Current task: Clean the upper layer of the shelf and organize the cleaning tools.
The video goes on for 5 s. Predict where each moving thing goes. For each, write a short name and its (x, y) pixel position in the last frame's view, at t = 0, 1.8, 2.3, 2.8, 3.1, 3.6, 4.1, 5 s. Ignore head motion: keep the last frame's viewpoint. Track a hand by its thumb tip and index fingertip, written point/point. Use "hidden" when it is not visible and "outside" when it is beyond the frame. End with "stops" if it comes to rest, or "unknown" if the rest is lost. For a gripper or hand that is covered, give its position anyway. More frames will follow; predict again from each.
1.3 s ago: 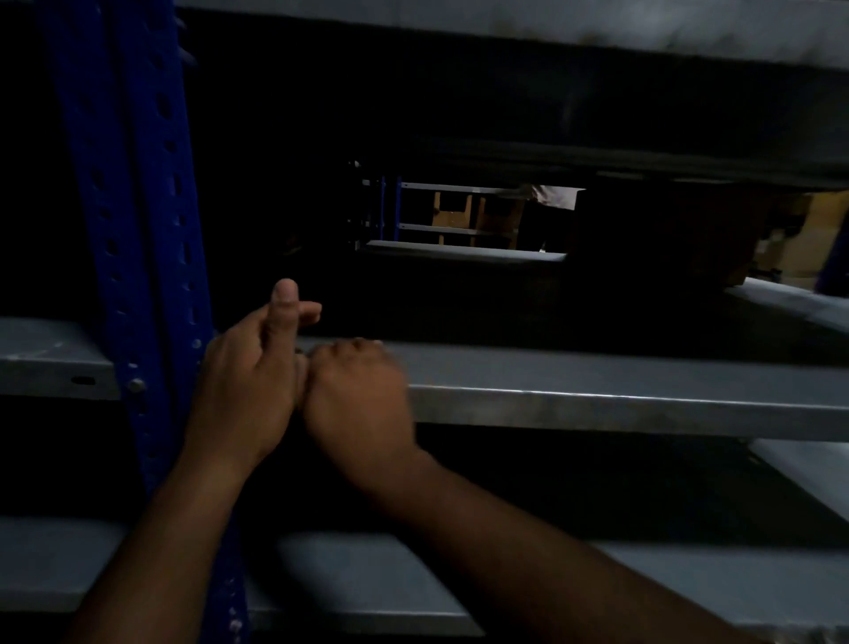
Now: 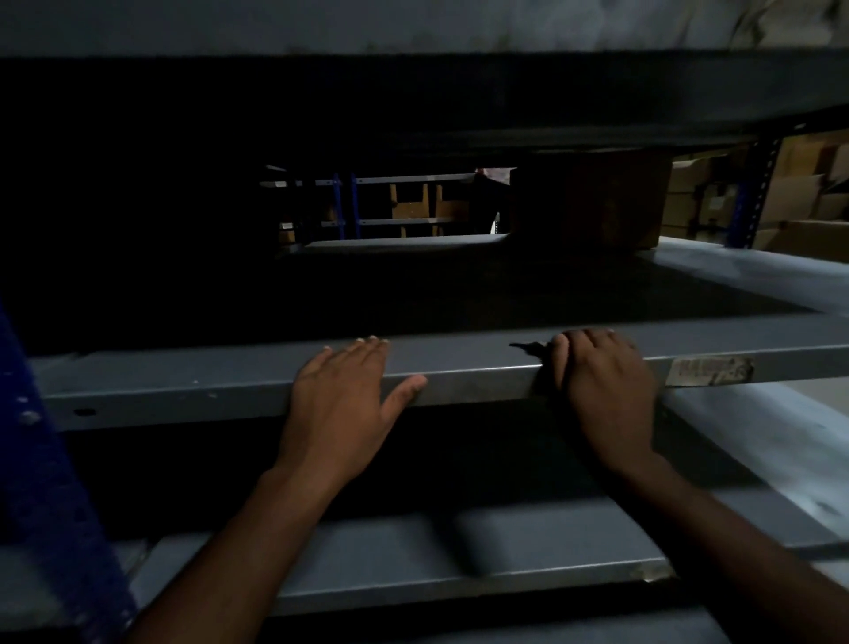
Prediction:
small grey cleaning rag: (539, 352) hidden (593, 345) (809, 330) (747, 341) outside outside outside

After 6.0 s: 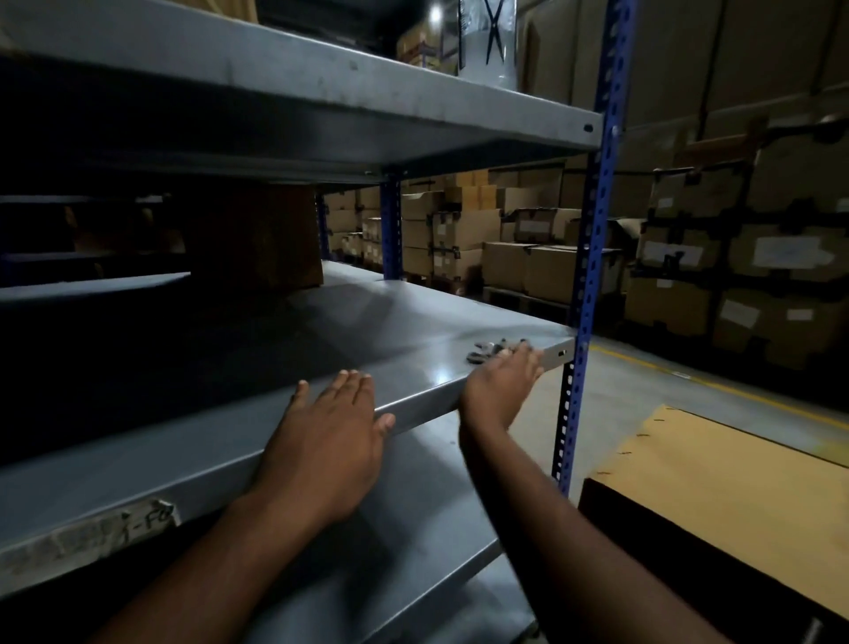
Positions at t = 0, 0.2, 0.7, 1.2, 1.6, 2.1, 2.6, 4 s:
small grey cleaning rag: (491, 352) (495, 354) (502, 351) (586, 223) (577, 310) (567, 303) (564, 297) (538, 66)
left hand: (387, 402)/(370, 363) (387, 410)/(371, 364) (389, 407)/(371, 365) (394, 404)/(372, 364) (396, 403)/(375, 361) (443, 395)/(421, 349) (495, 361)/(474, 329) (529, 102)/(521, 138)
right hand: (504, 356)/(527, 342) (491, 357)/(529, 352) (493, 359)/(534, 349) (578, 240)/(592, 222) (567, 324)/(595, 315) (567, 329)/(595, 288) (574, 316)/(565, 304) (555, 65)/(557, 52)

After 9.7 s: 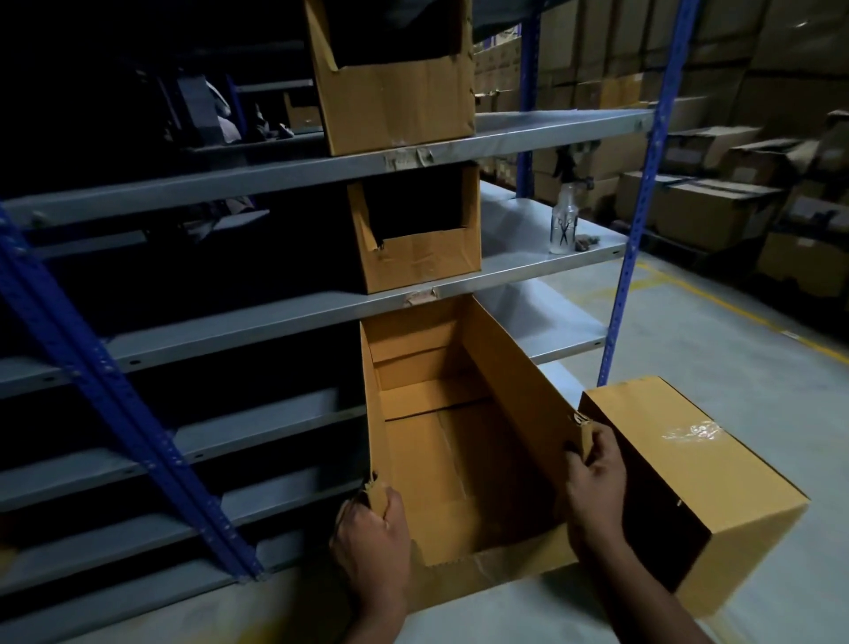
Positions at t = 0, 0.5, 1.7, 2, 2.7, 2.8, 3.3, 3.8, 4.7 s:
small grey cleaning rag: (585, 243) (585, 243) (585, 243) (585, 243) (585, 243) (585, 239) (580, 251) (674, 302) (698, 463)
clear spray bottle with black trigger: (565, 210) (565, 210) (565, 210) (565, 210) (565, 210) (565, 210) (566, 212) (653, 245) (681, 409)
open empty cardboard bin box: (467, 449) (460, 361) (435, 299) (446, 292) (439, 276) (439, 276) hidden hidden hidden
left hand: (385, 489)/(392, 516) (407, 412)/(397, 427) (387, 335)/(377, 350) (416, 340)/(393, 359) (557, 224)/(547, 226) (566, 214)/(542, 211) (578, 224)/(558, 215) (655, 265)/(644, 247) (676, 422)/(681, 401)
right hand: (571, 449)/(567, 423) (535, 385)/(533, 371) (470, 312)/(471, 312) (478, 307)/(486, 303) (598, 230)/(597, 230) (597, 228)/(600, 220) (579, 238)/(577, 234) (670, 294)/(678, 287) (702, 454)/(710, 445)

